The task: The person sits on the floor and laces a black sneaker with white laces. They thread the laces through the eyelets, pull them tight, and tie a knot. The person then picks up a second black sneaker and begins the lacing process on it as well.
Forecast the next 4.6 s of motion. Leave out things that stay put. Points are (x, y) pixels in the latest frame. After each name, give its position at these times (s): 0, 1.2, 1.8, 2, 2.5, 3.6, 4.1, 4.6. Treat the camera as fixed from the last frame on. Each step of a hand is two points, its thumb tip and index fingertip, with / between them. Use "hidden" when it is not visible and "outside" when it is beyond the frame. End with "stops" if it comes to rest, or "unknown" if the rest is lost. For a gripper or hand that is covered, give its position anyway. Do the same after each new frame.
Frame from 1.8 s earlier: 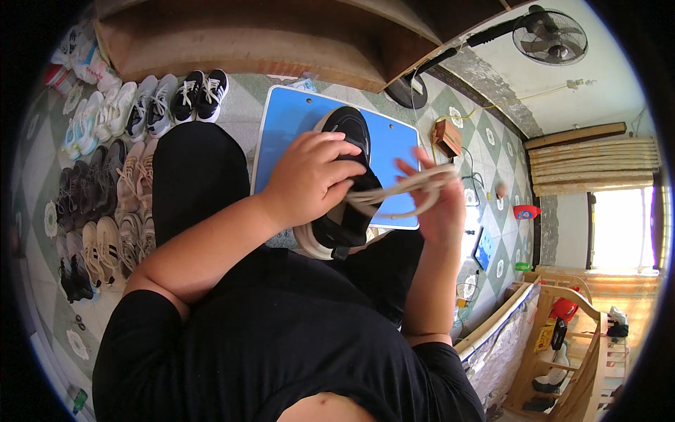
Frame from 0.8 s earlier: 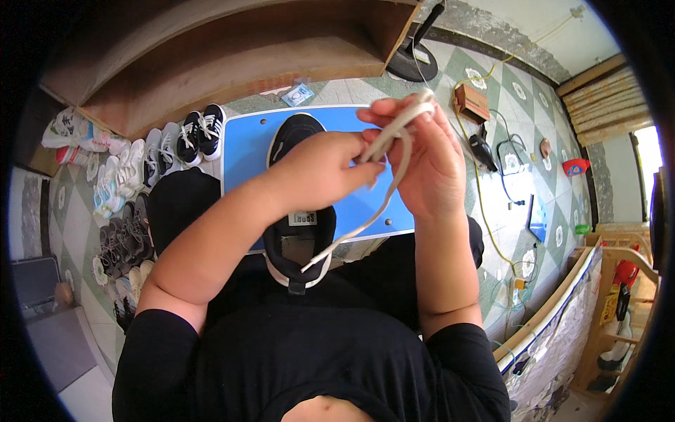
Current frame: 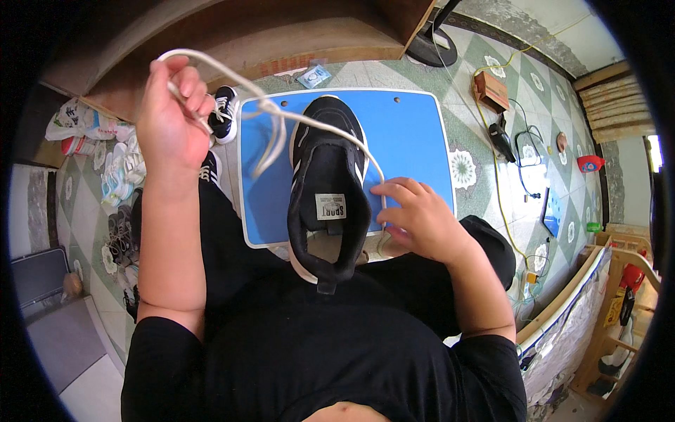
white shoelace: (269, 109) (334, 114) (330, 119) (332, 121) (330, 121) (349, 132) (305, 139) (283, 120)
left hand: (168, 62)/(196, 58) (332, 155)/(333, 138) (337, 166)/(334, 154) (338, 167)/(335, 154) (338, 167)/(332, 151) (323, 173)/(307, 170) (296, 207)/(261, 212) (231, 94)/(261, 121)
right hand: (393, 229)/(385, 219) (424, 145)/(423, 135) (366, 154)/(367, 148) (366, 157)/(365, 150) (358, 157)/(361, 151) (331, 221)/(346, 216) (333, 217)/(352, 213) (304, 195)/(307, 179)

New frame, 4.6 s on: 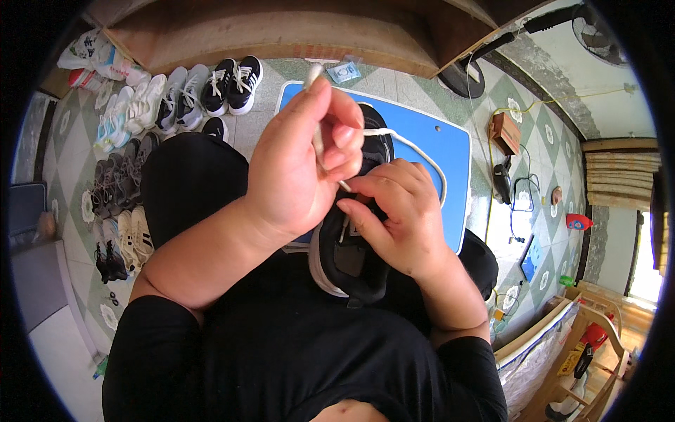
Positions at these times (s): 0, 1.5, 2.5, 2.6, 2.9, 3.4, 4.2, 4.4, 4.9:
black sneaker with white stripes: (354, 203) (354, 204) (362, 207) (364, 206) (363, 205) (372, 209) (372, 209) (372, 209) (365, 211)
white shoelace: (369, 132) (339, 133) (347, 151) (350, 152) (373, 170) (393, 142) (402, 148) (403, 147) (428, 179)
left hand: (316, 79)/(345, 124) (346, 158)/(338, 150) (353, 219)/(333, 216) (356, 217)/(336, 214) (374, 222)/(365, 198) (370, 141)/(384, 141) (396, 167)/(402, 168) (403, 180)/(405, 170) (399, 200)/(386, 174)
right hand: (346, 206)/(356, 192) (364, 183)/(367, 171) (377, 187)/(394, 193) (387, 213)/(406, 216) (380, 274)/(411, 267) (374, 219)/(369, 212) (399, 164)/(399, 150) (405, 160)/(390, 155) (480, 220)/(440, 260)

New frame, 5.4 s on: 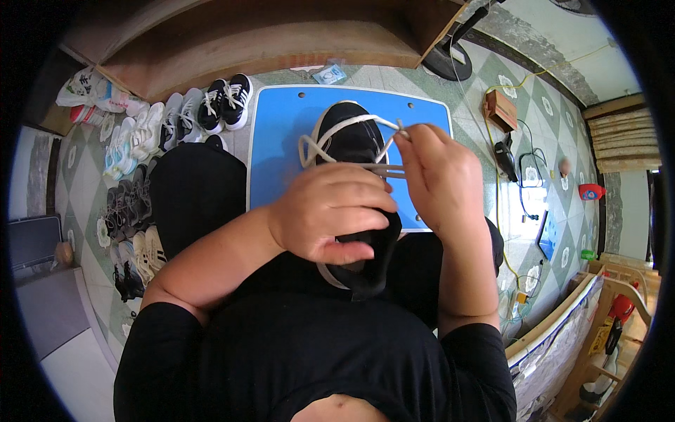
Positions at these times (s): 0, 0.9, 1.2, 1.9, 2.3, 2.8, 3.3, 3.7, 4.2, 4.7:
black sneaker with white stripes: (353, 195) (361, 196) (359, 197) (351, 190) (351, 195) (351, 197) (354, 197) (358, 196) (338, 192) (333, 196)
white shoelace: (353, 137) (338, 188) (363, 210) (365, 196) (356, 185) (376, 171) (379, 169) (366, 222) (335, 211) (320, 218)
left hand: (369, 245)/(380, 215) (371, 240)/(374, 225) (369, 223)/(360, 215) (369, 243)/(382, 232) (339, 141)/(332, 137) (373, 248)/(385, 223) (368, 236)/(390, 201) (367, 228)/(383, 209) (276, 86)/(286, 93) (317, 105)/(318, 115)
right hand: (400, 143)/(412, 146) (450, 280)/(421, 306) (495, 400)/(457, 380) (371, 230)/(362, 186) (337, 218)/(349, 207) (369, 174)/(380, 188) (371, 163)/(382, 185) (367, 283)/(377, 278) (325, 298)/(352, 285) (308, 317)/(342, 300)

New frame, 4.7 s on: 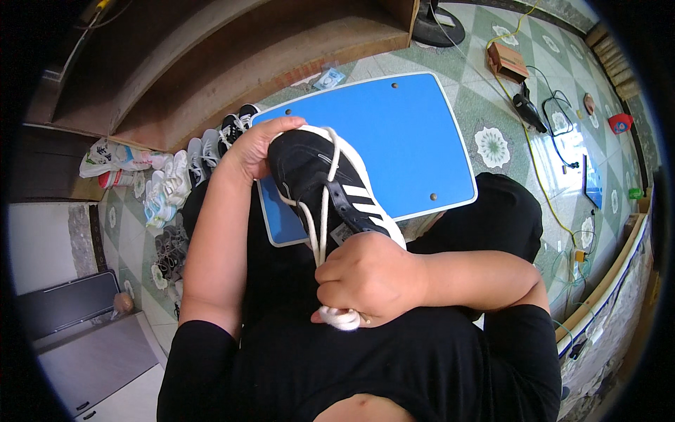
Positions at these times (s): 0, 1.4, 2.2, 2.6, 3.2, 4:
black sneaker with white stripes: (329, 198) (324, 205) (346, 196) (341, 200) (321, 209) (321, 209)
white shoelace: (322, 222) (354, 159) (334, 213) (332, 272) (353, 254) (346, 134)
left hand: (299, 117)/(305, 125) (361, 246)/(361, 221) (361, 239)/(372, 224) (358, 230)/(368, 223) (311, 208)/(326, 210) (213, 184)/(212, 161)
right hand: (320, 317)/(352, 296) (339, 165)/(338, 180) (328, 290)/(341, 276) (360, 420)/(367, 377) (366, 334)/(380, 305) (477, 57)/(461, 57)

